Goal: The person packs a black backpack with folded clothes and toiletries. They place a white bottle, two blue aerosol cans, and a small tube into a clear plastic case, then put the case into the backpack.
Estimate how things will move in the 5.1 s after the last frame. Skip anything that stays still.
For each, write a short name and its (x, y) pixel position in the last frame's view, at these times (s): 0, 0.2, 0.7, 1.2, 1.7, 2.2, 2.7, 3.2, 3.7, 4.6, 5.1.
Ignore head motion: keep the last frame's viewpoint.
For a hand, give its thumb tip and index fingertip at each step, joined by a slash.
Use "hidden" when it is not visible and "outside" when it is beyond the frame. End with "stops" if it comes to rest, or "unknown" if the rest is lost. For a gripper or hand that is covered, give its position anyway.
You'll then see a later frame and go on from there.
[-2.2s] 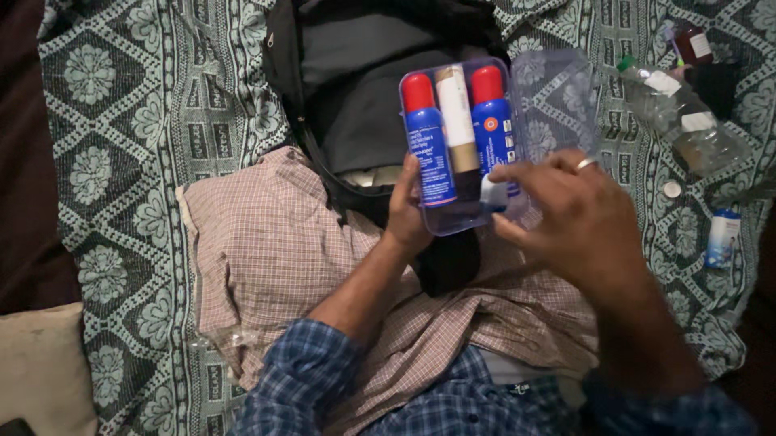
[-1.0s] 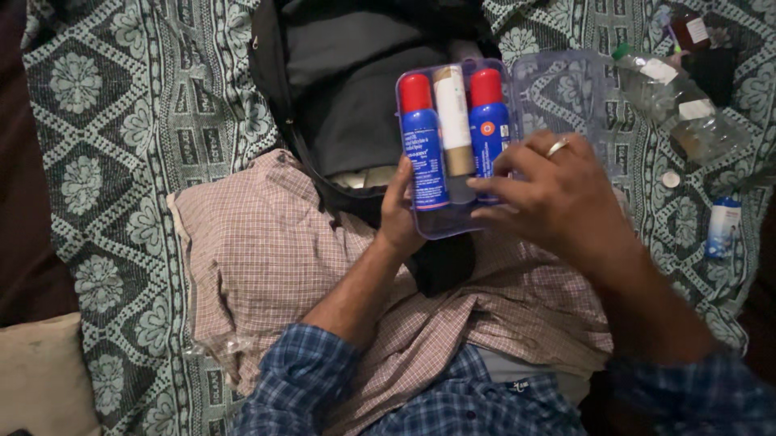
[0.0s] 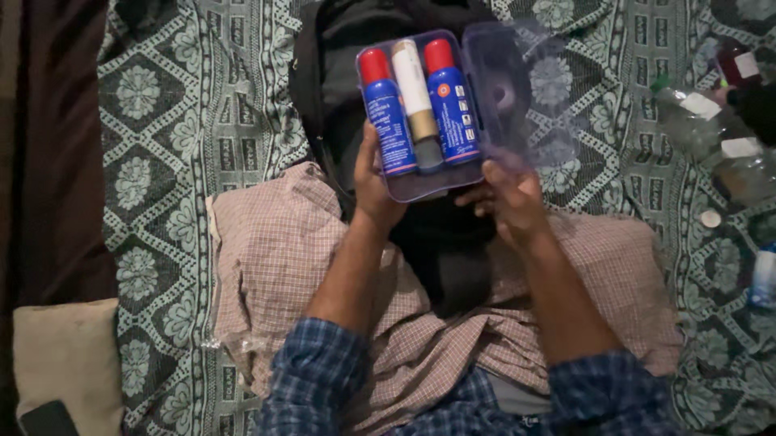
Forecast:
small gold-capped perfume vial: hidden hidden hidden (681, 314) (681, 314) (681, 314) (681, 314) (718, 299) (546, 171) (447, 161) (480, 157)
left hand: (365, 128)/(393, 106) (366, 127)/(399, 112) (370, 147)/(373, 131) (365, 140)/(356, 117) (415, 160)/(403, 148) (600, 245)/(618, 218) outside (748, 285)/(752, 265) (562, 170)/(569, 150) (450, 141)/(461, 129) (481, 156)/(490, 133)
right hand: (491, 166)/(481, 151) (480, 166)/(474, 151) (476, 180)/(469, 171) (473, 203)/(471, 226) (490, 198)/(511, 221) (618, 229)/(606, 243) outside (722, 304)/(731, 289) (581, 174)/(579, 171) (462, 157)/(428, 159) (509, 141)/(469, 156)

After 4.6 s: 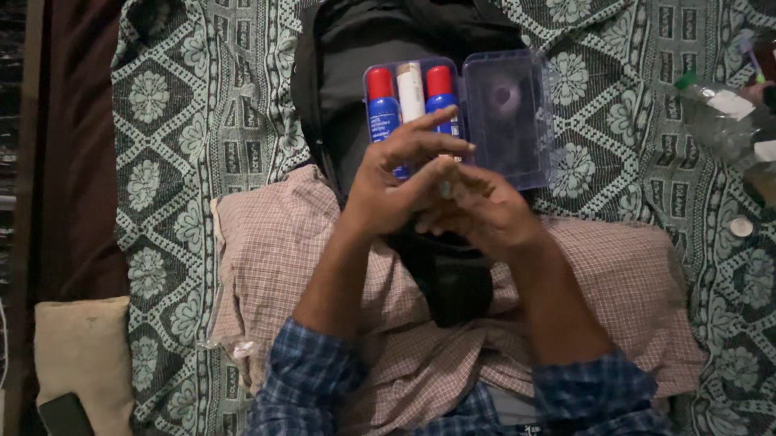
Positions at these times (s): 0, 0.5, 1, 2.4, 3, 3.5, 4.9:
clear plastic hinged case: (424, 115) (424, 115) (424, 115) (424, 115) (430, 131) (433, 130) (430, 138)
small gold-capped perfume vial: (447, 178) (482, 173) hidden (474, 164) (480, 156) (423, 193) (408, 174)
left hand: (446, 162)/(458, 149) (478, 177)/(489, 153) (455, 156)/(459, 139) (349, 131)/(341, 111) (374, 141)/(368, 113) (373, 141)/(367, 113) (373, 149)/(362, 113)
right hand: (461, 176)/(427, 176) (512, 157)/(472, 171) (462, 179)/(445, 159) (466, 178)/(472, 151) (485, 162)/(480, 124) (421, 204)/(412, 182) (432, 217)/(418, 195)

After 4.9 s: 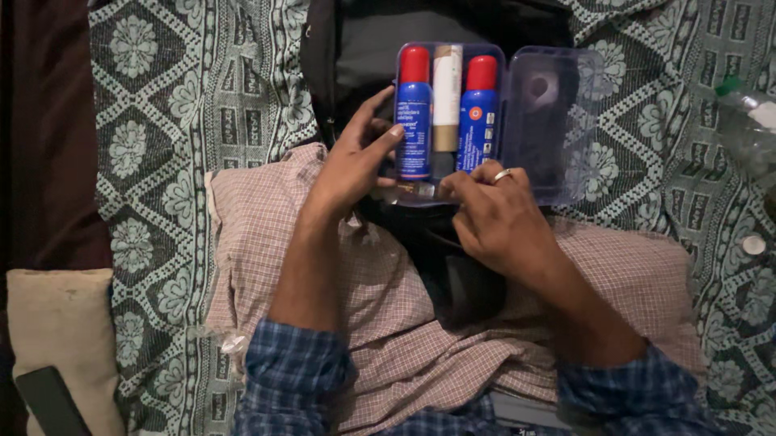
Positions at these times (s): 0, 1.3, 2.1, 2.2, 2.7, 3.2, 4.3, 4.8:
clear plastic hinged case: (453, 124) (466, 98) stops
white bottle with blue cap: outside outside (734, 304) (713, 315) (628, 301) (689, 306) (444, 140) (585, 86)
left hand: (401, 133)/(390, 90) (723, 328)/(751, 325) (764, 395)/(763, 382) (764, 395)/(764, 382) (762, 396)/outside (723, 359)/(758, 324) (446, 145)/(424, 91) (331, 111)/(343, 129)
right hand: (460, 214)/(448, 189) (755, 327)/(760, 322) (763, 316)/outside (747, 322)/outside (670, 326)/(693, 317) outside (486, 161)/(481, 133) (581, 131)/(581, 104)

